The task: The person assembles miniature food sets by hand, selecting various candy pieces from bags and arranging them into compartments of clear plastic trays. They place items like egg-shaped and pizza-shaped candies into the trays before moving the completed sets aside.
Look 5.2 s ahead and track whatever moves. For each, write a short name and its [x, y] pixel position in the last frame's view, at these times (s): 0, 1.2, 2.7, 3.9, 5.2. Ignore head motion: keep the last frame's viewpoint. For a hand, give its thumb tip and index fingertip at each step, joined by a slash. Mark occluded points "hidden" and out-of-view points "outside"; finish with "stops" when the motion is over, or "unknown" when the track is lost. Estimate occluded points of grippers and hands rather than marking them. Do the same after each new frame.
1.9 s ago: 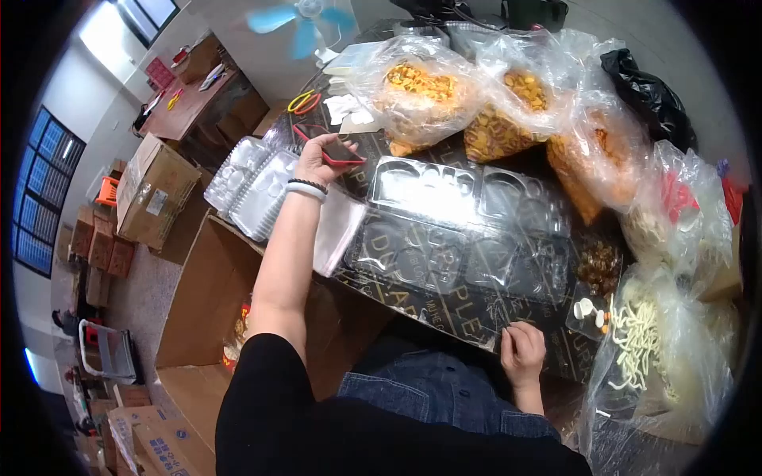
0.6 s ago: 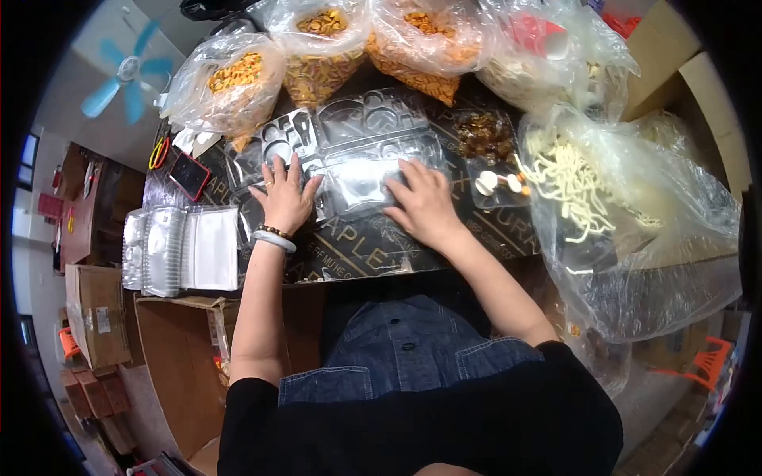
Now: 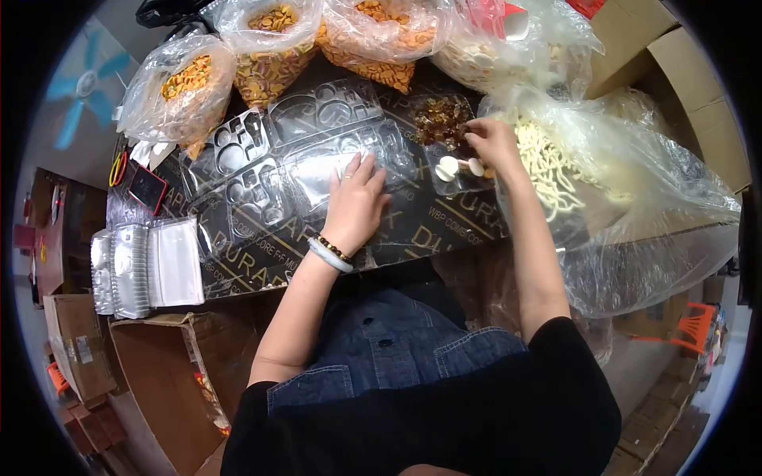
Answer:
brown cola gummy: [466, 129] [390, 171] [398, 168] [403, 179] [403, 179]
brown cola gummy: hidden hidden hidden [450, 144] [364, 111]
left hand: [383, 198]/[382, 171] [368, 166]/[372, 156] [391, 193]/[395, 175] [397, 191]/[402, 171] [346, 129]/[358, 110]
right hand: [469, 137]/[468, 127] [395, 173]/[396, 168] [408, 175]/[405, 165] [461, 147]/[460, 140] [370, 110]/[371, 109]

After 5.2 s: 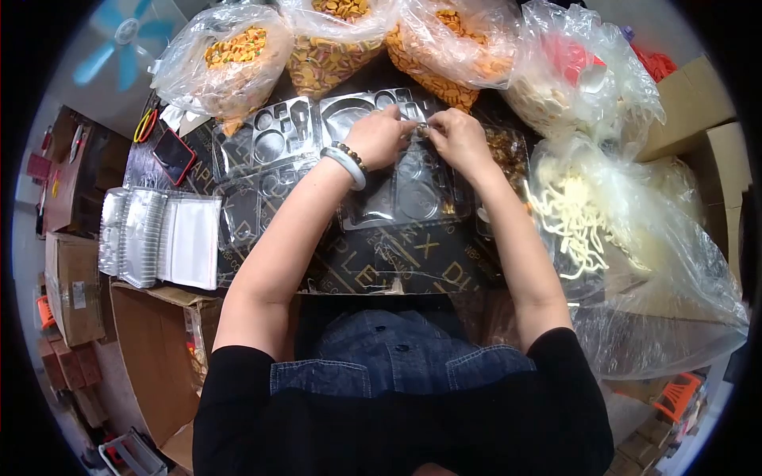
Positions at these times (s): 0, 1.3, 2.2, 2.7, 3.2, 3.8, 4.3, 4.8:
brown cola gummy: hidden [392, 207] hidden hidden [308, 224] stops
brown cola gummy: hidden hidden hidden [515, 176] [516, 175] [355, 161] [286, 159] [294, 150]
left hand: [400, 143]/[416, 126] [279, 215]/[279, 205] [303, 222]/[300, 216] [312, 239]/[308, 213] [294, 171]/[288, 157] [352, 172]/[354, 150] [269, 160]/[269, 152] [274, 155]/[278, 140]
right hand: [430, 129]/[430, 128] [395, 211]/[392, 204] [327, 236]/[326, 231] [519, 178]/[518, 170] [521, 175]/[522, 170] [361, 178]/[359, 169] [294, 151]/[297, 147] [297, 143]/[302, 138]

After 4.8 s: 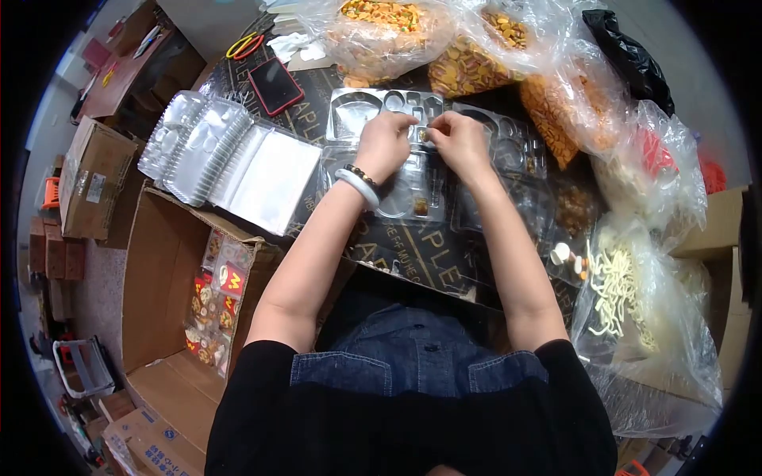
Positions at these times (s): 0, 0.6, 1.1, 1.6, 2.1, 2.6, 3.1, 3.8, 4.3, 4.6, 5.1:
fried-egg gummy: hidden hidden hidden [590, 268] [589, 262] [561, 178] [505, 130] stops
fried-egg gummy: hidden hidden hidden hidden hidden [543, 217] [446, 149] [392, 97] stops
fried-egg gummy: hidden hidden hidden hidden hidden hidden hidden [373, 133] [389, 168] [391, 170] [385, 166]
left hand: [403, 131]/[412, 119] [401, 143]/[423, 135] [398, 139]/[423, 129] [490, 196]/[491, 185] [564, 258]/[573, 246] [544, 224]/[544, 211] [443, 163]/[451, 145] [374, 134]/[372, 127] [377, 177]/[383, 173] [396, 191]/[395, 177] [387, 210]/[389, 191]
right hand: [431, 131]/[434, 128] [431, 140]/[430, 139] [425, 147]/[430, 146] [553, 218]/[556, 207] [586, 267]/[593, 257] [567, 178]/[566, 171] [508, 119]/[506, 111] [395, 94]/[397, 88] [427, 116]/[433, 113] [485, 136]/[488, 133] [675, 194]/[679, 189]

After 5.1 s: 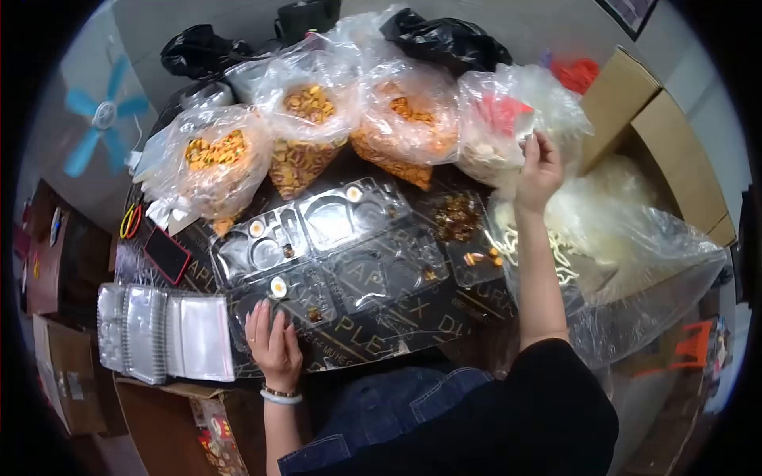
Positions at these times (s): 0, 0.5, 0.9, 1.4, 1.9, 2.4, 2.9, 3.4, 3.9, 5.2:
fried-egg gummy: hidden hidden hidden hidden [521, 119] [394, 244] stops
hot dog gummy: hidden hidden hidden hidden hidden hidden [497, 257] [488, 248] [408, 236] [415, 247]
hot dog gummy: hidden hidden hidden hidden hidden hidden [476, 261] [416, 257] [342, 251] hidden
left hand: [289, 326]/[281, 313] [315, 334]/[314, 322] [319, 331]/[316, 321] [315, 334]/[309, 324] [318, 333]/[314, 321] [390, 316]/[389, 302] [390, 316]/[392, 302] [471, 268]/[471, 265] [330, 246]/[330, 242] [275, 231]/[274, 230]
right hand: [532, 139]/[535, 131] [498, 139]/[501, 135] [491, 136]/[499, 139] [467, 119]/[463, 108] [525, 118]/[522, 114] [394, 242]/[393, 239] [410, 243]/[409, 238] [491, 243]/[489, 242] [411, 232]/[410, 230] [432, 256]/[432, 247]

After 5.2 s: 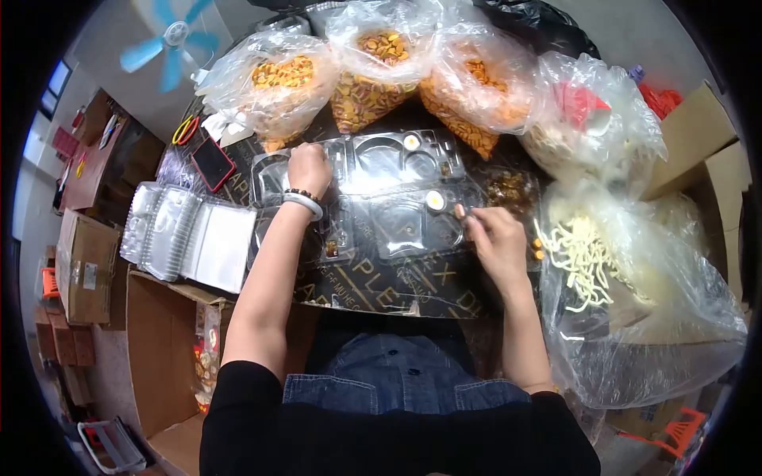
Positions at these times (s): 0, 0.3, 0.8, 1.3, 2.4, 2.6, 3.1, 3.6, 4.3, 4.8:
hot dog gummy: hidden hidden hidden hidden [420, 167] [416, 191] [418, 207] [436, 149] stops
pizza-shaped gummy: hidden hidden hidden hidden [403, 159] [402, 181] [393, 210] [314, 227] [324, 225] [324, 225]
left hand: [322, 159]/[322, 159] [324, 160]/[321, 157] [307, 46]/[311, 40] [382, 72]/[380, 69] [407, 158]/[412, 151] [406, 183]/[408, 180] [397, 217]/[399, 209] [308, 232]/[314, 222] [324, 225]/[317, 231] [330, 258]/[326, 245]
right hand: [472, 222]/[474, 214] [473, 203]/[476, 194] [479, 189]/[480, 181] [481, 198]/[480, 192] [456, 205]/[457, 189] [427, 201]/[426, 188] [423, 203]/[423, 199] [438, 148]/[441, 145] [462, 178]/[468, 169] [466, 74]/[464, 68]

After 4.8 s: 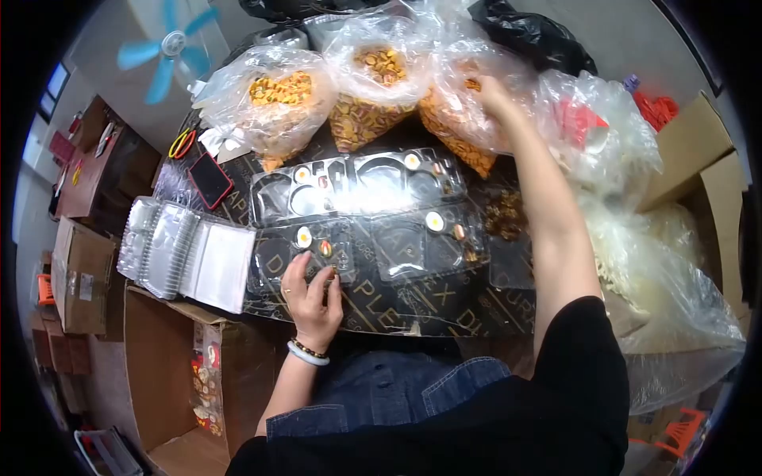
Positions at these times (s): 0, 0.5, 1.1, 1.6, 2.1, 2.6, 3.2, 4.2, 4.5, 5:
small orange gummy: hidden hidden [411, 125] [318, 166] stops
left hand: [332, 281]/[328, 269] [332, 291]/[324, 275] [330, 290]/[328, 279] [298, 284]/[294, 273] [326, 179]/[316, 170] [387, 219]/[385, 198] [371, 221]/[381, 201] [358, 236]/[352, 212] [391, 294]/[392, 275] [383, 292]/[391, 277]
right hand: [465, 92]/[463, 86] [470, 99]/[478, 75] [375, 123]/[391, 130] [308, 148]/[328, 151] [423, 131]/[439, 148] [417, 134]/[426, 143] [427, 158]/[426, 155] [447, 201]/[449, 200] [420, 233]/[421, 224] [440, 221]/[438, 218]

